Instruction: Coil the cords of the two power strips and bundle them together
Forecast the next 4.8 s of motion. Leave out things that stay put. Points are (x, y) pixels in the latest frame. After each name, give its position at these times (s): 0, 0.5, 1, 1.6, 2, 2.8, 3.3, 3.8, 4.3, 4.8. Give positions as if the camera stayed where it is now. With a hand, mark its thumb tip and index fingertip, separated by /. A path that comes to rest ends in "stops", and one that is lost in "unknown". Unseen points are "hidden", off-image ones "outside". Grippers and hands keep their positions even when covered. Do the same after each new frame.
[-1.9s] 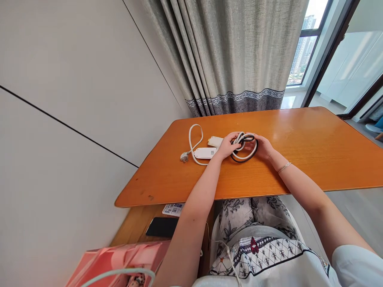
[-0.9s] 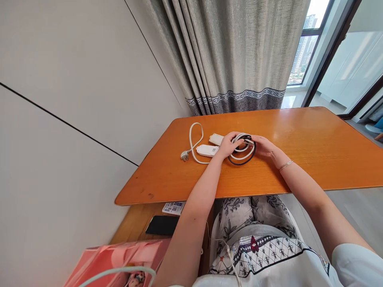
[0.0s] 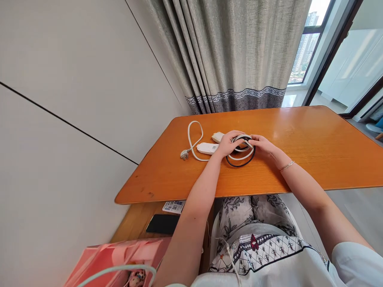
cream power strip with black cord: (218, 137) (221, 135) (221, 135) (221, 134) (221, 134) (229, 136) (229, 132) (225, 132) (227, 132) (223, 122)
white power strip with white cord: (208, 148) (209, 147) (209, 147) (212, 146) (212, 145) (222, 141) (225, 140) (229, 142) (223, 138) (220, 130)
left hand: (245, 139)/(245, 137) (247, 144)/(244, 136) (248, 144)/(243, 138) (241, 139)/(243, 135) (241, 137)/(240, 134) (223, 130)/(219, 123) (247, 146)/(252, 143) (239, 133)/(240, 131) (254, 133)/(255, 135) (215, 89)/(217, 95)
right hand: (248, 142)/(245, 141) (244, 139)/(247, 140) (247, 146)/(245, 141) (249, 136)/(252, 136) (250, 138)/(250, 132) (258, 132)/(259, 130) (273, 121)/(274, 120) (269, 130)/(269, 130) (268, 157)/(261, 157) (255, 123)/(253, 125)

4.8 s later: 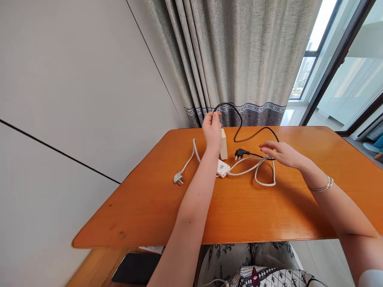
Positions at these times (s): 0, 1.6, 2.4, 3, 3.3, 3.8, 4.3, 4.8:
cream power strip with black cord: (224, 145) (222, 146) (233, 152) (215, 153) (215, 147) (219, 154) (223, 151) (221, 155)
left hand: (218, 110)/(220, 116) (203, 99)/(208, 113) (244, 120)/(243, 118) (190, 101)/(193, 101) (176, 100)/(187, 103) (201, 103)/(203, 106) (223, 110)/(219, 108) (214, 103)/(224, 112)

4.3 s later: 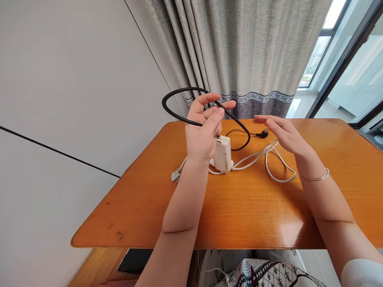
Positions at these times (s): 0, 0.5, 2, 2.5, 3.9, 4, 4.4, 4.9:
cream power strip with black cord: (223, 154) (221, 156) (199, 155) (227, 166) (243, 178) (243, 178) (241, 176) (244, 181)
left hand: (223, 102)/(217, 99) (209, 91)/(224, 105) (109, 90)/(141, 94) (196, 91)/(211, 107) (267, 125)/(267, 144) (261, 119)/(264, 147) (257, 111)/(259, 141) (214, 104)/(216, 127)
right hand: (265, 121)/(254, 118) (290, 104)/(287, 106) (310, 124)/(307, 125) (245, 154)/(236, 126) (263, 141)/(257, 123) (270, 135)/(255, 124) (270, 128)/(256, 125) (261, 123)/(252, 130)

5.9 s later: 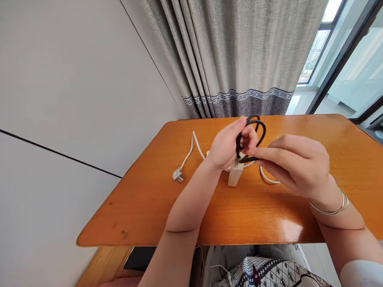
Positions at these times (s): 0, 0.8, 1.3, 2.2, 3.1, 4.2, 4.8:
cream power strip with black cord: (236, 172) (242, 171) (241, 169) (220, 158) (249, 182) (245, 176) (244, 177)
left hand: (245, 106)/(243, 134) (249, 110)/(253, 131) (239, 106)/(241, 127) (176, 90)/(199, 110) (245, 109)/(248, 139) (257, 126)/(259, 119) (267, 134)/(265, 126)
right hand: (260, 159)/(245, 155) (263, 123)/(251, 113) (262, 121)/(251, 112) (258, 157)/(242, 148) (269, 131)/(265, 102) (264, 119)/(268, 118) (268, 117)/(270, 115)

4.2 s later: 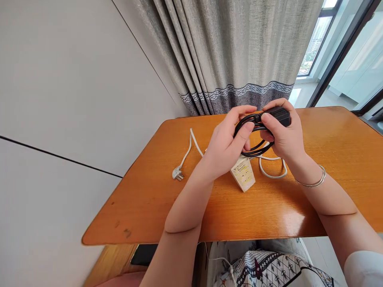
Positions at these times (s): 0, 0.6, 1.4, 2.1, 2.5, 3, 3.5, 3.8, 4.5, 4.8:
cream power strip with black cord: (243, 173) (242, 175) (236, 169) (227, 162) (227, 161) (225, 151) (246, 134) (265, 123) (260, 121) (260, 121)
left hand: (254, 120)/(256, 113) (264, 129)/(262, 121) (239, 107)/(234, 122) (231, 99)/(224, 119) (230, 95)/(222, 116) (181, 81)/(189, 105) (220, 98)/(217, 110) (241, 105)/(236, 119) (247, 115)/(249, 122) (243, 111)/(247, 118)
right hand: (261, 112)/(266, 112) (265, 110)/(268, 108) (254, 131)/(244, 111) (244, 136)/(239, 135) (236, 174)/(223, 144) (241, 161)/(234, 149) (253, 136)/(252, 104) (265, 111)/(283, 81) (250, 118)/(251, 113) (252, 114)/(250, 114)

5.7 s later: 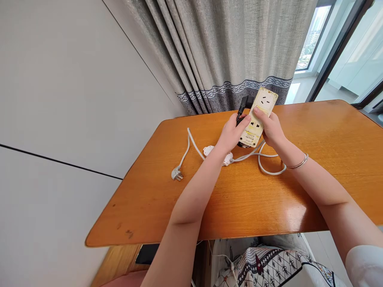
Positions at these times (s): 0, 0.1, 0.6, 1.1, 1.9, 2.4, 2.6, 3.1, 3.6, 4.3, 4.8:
cream power strip with black cord: (258, 118) (257, 118) (258, 117) (261, 116) (266, 113) (316, 107) (319, 117) (318, 118) (318, 120) stops
white power strip with white cord: (218, 155) (218, 155) (218, 155) (218, 155) (218, 155) (218, 155) (218, 155) (218, 155) (218, 155) (218, 155) (231, 143)
left hand: (250, 113)/(247, 119) (248, 112)/(247, 120) (241, 110)/(246, 117) (235, 109)/(243, 112) (241, 109)/(244, 107) (252, 123)/(256, 122) (255, 126)/(258, 126) (260, 133)/(262, 133) (263, 137)/(263, 135) (254, 147)/(248, 152) (249, 127)/(244, 133)
right hand: (253, 107)/(249, 109) (253, 107)/(249, 110) (254, 108)/(254, 105) (259, 109)/(253, 100) (268, 103)/(261, 102) (318, 99)/(320, 100) (320, 111)/(326, 111) (322, 116)/(330, 119) (325, 115)/(339, 113) (247, 133)/(248, 135) (256, 113)/(263, 111)

